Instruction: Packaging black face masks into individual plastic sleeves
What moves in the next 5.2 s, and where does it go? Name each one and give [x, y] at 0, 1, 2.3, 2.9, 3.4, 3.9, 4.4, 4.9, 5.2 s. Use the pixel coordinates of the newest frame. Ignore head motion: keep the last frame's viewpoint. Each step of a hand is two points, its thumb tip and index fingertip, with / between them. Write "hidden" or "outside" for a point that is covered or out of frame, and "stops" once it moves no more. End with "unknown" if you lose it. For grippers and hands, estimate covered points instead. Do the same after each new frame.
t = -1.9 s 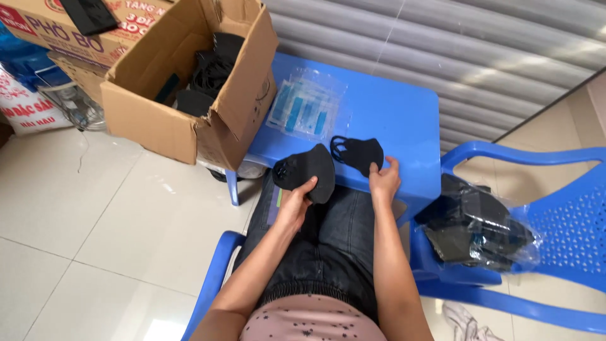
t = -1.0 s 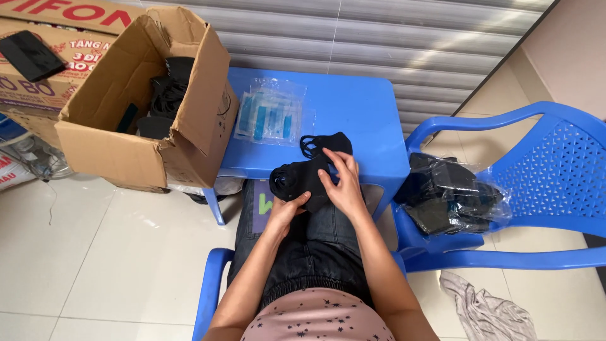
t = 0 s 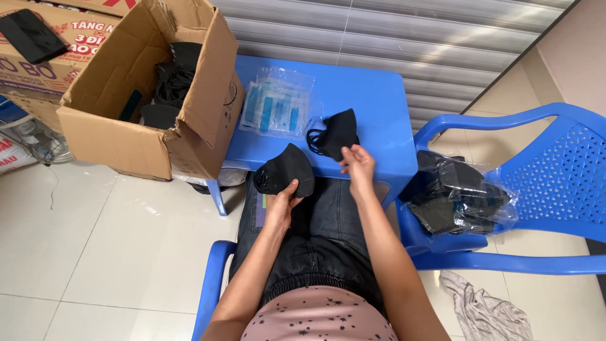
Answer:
stack of black face masks: [287, 173] [290, 173] [289, 175] [285, 174] [289, 173] [295, 172] [304, 182] [287, 176] [284, 174]
black face mask: [337, 131] [330, 147] [330, 148] hidden hidden hidden hidden hidden hidden
black face mask: hidden hidden [293, 167] [329, 147] [329, 146] [329, 145] [329, 145] [329, 145] hidden
black face mask: hidden hidden hidden hidden hidden hidden [306, 179] [291, 170] [329, 131]
left hand: [297, 177]/[288, 173] [301, 177]/[292, 172] [305, 178]/[297, 176] [295, 176]/[285, 173] [299, 176]/[290, 172] [306, 179]/[298, 173] [315, 193]/[306, 183] [304, 182]/[298, 178] [294, 180]/[288, 176]
right hand: [344, 147]/[349, 148] [346, 157]/[355, 150] [314, 179]/[314, 173] [344, 155]/[350, 153] [344, 156]/[354, 148] [313, 174]/[318, 159] [322, 164]/[321, 150] [314, 180]/[315, 173] [340, 152]/[343, 150]

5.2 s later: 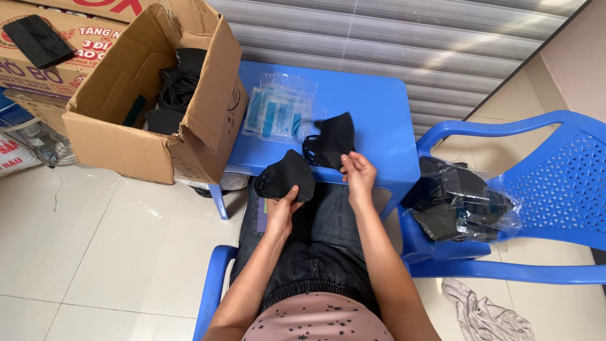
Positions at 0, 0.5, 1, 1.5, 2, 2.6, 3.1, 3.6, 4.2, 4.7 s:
stack of black face masks: [287, 177] [291, 177] [295, 176] [304, 182] [290, 179] [287, 179] [290, 178] [292, 176] [302, 183] [304, 185]
black face mask: [333, 134] [332, 150] [332, 147] [332, 147] [332, 147] hidden hidden hidden hidden hidden
black face mask: hidden hidden hidden [307, 180] [294, 172] [331, 147] stops
left hand: [298, 183]/[291, 180] [301, 182]/[294, 179] [306, 181]/[298, 176] [316, 189]/[308, 184] [305, 184]/[299, 182] [298, 181]/[291, 180] [301, 179]/[294, 178] [301, 179]/[295, 176] [315, 193]/[306, 185] [315, 196]/[308, 187]
right hand: [343, 156]/[347, 153] [346, 161]/[355, 151] [325, 159]/[327, 153] [323, 161]/[321, 153] [315, 183]/[317, 177] [347, 157]/[350, 156] [347, 161]/[354, 155] [331, 164]/[334, 157] [327, 172]/[332, 153] [325, 171]/[325, 159]

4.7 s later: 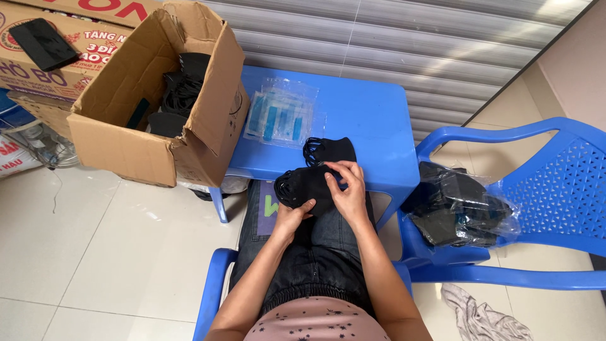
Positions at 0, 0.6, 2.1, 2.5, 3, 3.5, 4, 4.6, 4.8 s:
stack of black face masks: [305, 188] [291, 186] [297, 181] [302, 186] [297, 187] [288, 188] [289, 185] [292, 184] [295, 185]
black face mask: [308, 185] [300, 178] [334, 153] [334, 153] [334, 153] [334, 153] hidden hidden hidden
black face mask: hidden hidden hidden [305, 184] [301, 181] [303, 176] [332, 156] stops
left hand: [315, 199]/[308, 190] [304, 189]/[298, 186] [309, 188]/[302, 184] [313, 192]/[307, 187] [309, 192]/[303, 188] [302, 188]/[296, 187] [299, 187]/[291, 185] [300, 185]/[295, 184] [304, 188]/[298, 187]
right hand: [326, 174]/[325, 162] [321, 181]/[323, 175] [313, 181]/[321, 162] [321, 173]/[325, 155] [320, 180]/[322, 174] [324, 178]/[325, 174] [346, 166]/[352, 161] [342, 165]/[351, 157] [313, 181]/[320, 163]

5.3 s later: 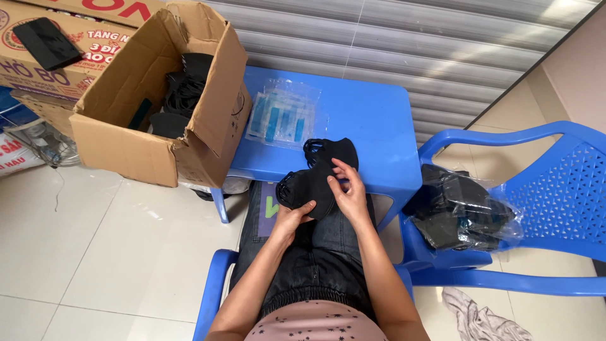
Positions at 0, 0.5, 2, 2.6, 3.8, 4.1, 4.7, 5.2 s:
stack of black face masks: [307, 189] [305, 190] [294, 186] [300, 188] [308, 199] [308, 199] [293, 190] [294, 187]
black face mask: [309, 188] [309, 186] [334, 155] [343, 157] [343, 157] [343, 157] [343, 157] hidden
black face mask: hidden hidden hidden hidden [312, 198] [312, 197] [299, 184] [338, 145]
left hand: [317, 200]/[310, 192] [315, 199]/[308, 191] [305, 192]/[293, 185] [308, 198]/[303, 188] [315, 209]/[310, 199] [315, 210]/[309, 199] [306, 199]/[299, 187] [304, 199]/[297, 188]
right hand: [329, 178]/[333, 159] [326, 176]/[328, 169] [346, 167]/[357, 157] [315, 191]/[322, 172] [329, 184]/[326, 179] [329, 184]/[329, 182] [317, 194]/[313, 190] [348, 156]/[353, 157]

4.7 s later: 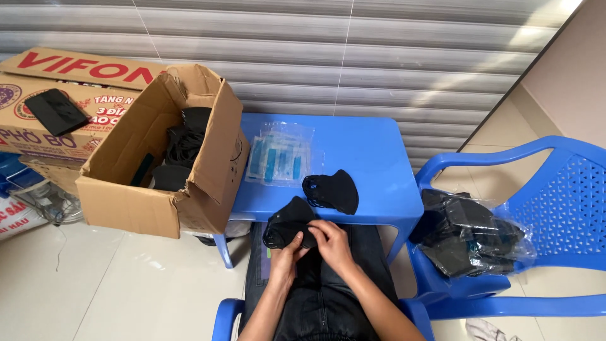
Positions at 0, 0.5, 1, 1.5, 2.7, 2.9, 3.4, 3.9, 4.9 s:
stack of black face masks: [289, 226] [289, 223] [292, 225] [295, 223] [290, 225] [289, 224] [291, 223] [294, 224] [311, 232]
black face mask: [293, 220] [328, 179] [330, 189] [338, 188] [338, 188] [338, 188] hidden hidden hidden
black face mask: hidden hidden hidden [298, 221] [295, 217] [315, 201] [332, 188] [332, 189] [338, 190]
left hand: [302, 234]/[295, 223] [300, 235]/[293, 223] [302, 236]/[296, 226] [305, 232]/[300, 221] [305, 232]/[299, 224] [302, 232]/[293, 225] [302, 233]/[292, 225] [305, 234]/[295, 224] [319, 242]/[316, 232]
right hand: [312, 228]/[308, 224] [340, 188]/[345, 188] [344, 194]/[353, 182] [312, 217]/[316, 200] [315, 224]/[312, 218] [329, 205]/[332, 201] [350, 193]/[354, 185] [347, 198]/[351, 187] [329, 214]/[325, 202]

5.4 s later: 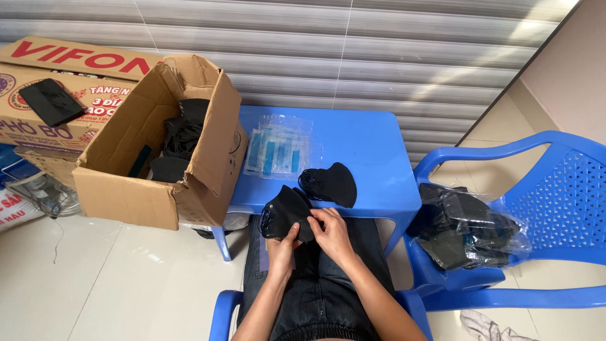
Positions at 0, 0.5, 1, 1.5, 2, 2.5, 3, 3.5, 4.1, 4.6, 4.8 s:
stack of black face masks: [286, 216] [287, 216] [290, 216] [295, 216] [300, 220] [305, 222] [289, 216] [286, 215] [288, 217] [300, 218] [304, 220]
black face mask: [290, 209] [328, 177] [329, 181] [332, 181] [332, 181] [332, 181] [332, 181] hidden hidden hidden hidden
black face mask: hidden hidden hidden hidden hidden [307, 219] [292, 209] [327, 181] [328, 183] [334, 183] [334, 183]
left hand: [298, 220]/[294, 216] [295, 221]/[290, 218] [298, 221]/[291, 218] [302, 223]/[296, 214] [309, 230]/[306, 222] [312, 231]/[308, 221] [301, 221]/[295, 215] [294, 221]/[286, 216] [296, 220]/[290, 218] [306, 227]/[301, 216] [311, 231]/[308, 224]
right hand: [309, 217]/[309, 211] [343, 188]/[345, 185] [344, 192]/[350, 182] [310, 211]/[314, 194] [320, 206]/[322, 189] [322, 206]/[319, 194] [312, 215]/[313, 210] [344, 185]/[348, 178] [343, 190]/[350, 178] [312, 213]/[314, 194] [318, 210]/[318, 188]

